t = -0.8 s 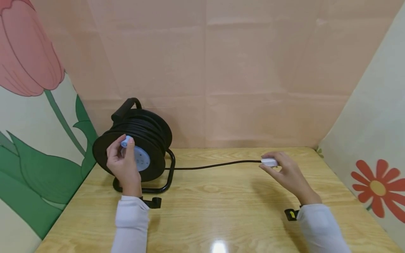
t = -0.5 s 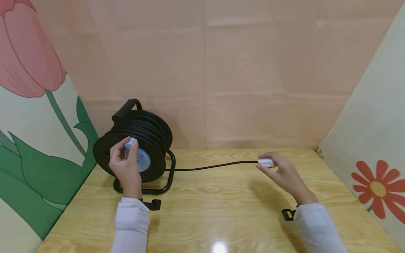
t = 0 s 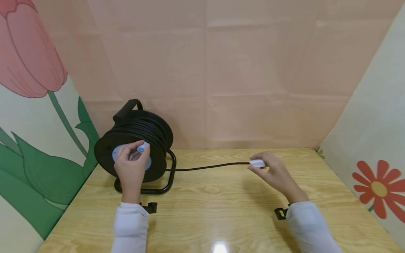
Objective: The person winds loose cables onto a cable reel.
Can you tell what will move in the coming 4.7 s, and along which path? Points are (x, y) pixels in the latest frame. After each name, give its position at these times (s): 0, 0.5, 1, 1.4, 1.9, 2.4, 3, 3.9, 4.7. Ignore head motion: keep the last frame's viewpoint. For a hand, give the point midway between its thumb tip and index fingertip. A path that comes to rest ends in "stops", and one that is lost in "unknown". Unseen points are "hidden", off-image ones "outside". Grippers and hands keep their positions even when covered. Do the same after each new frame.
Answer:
white plug on black cable: (257, 164) (248, 165) (238, 167) (231, 165) (222, 169) (217, 173) (208, 175) (193, 177) (186, 179)
left hand: (156, 144) (164, 150) (169, 157) (172, 164) (172, 172) (169, 177) (165, 183) (153, 185) (146, 185)
right hand: (261, 165) (252, 166) (242, 169) (234, 167) (223, 171) (219, 175) (212, 176) (201, 179) (196, 178)

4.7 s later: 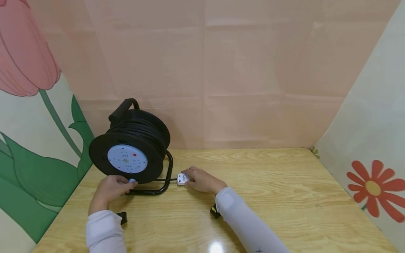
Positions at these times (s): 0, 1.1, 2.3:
white plug on black cable: (183, 179) (170, 176) hidden
left hand: (142, 186) (131, 182) unknown
right hand: (193, 178) (233, 170) unknown

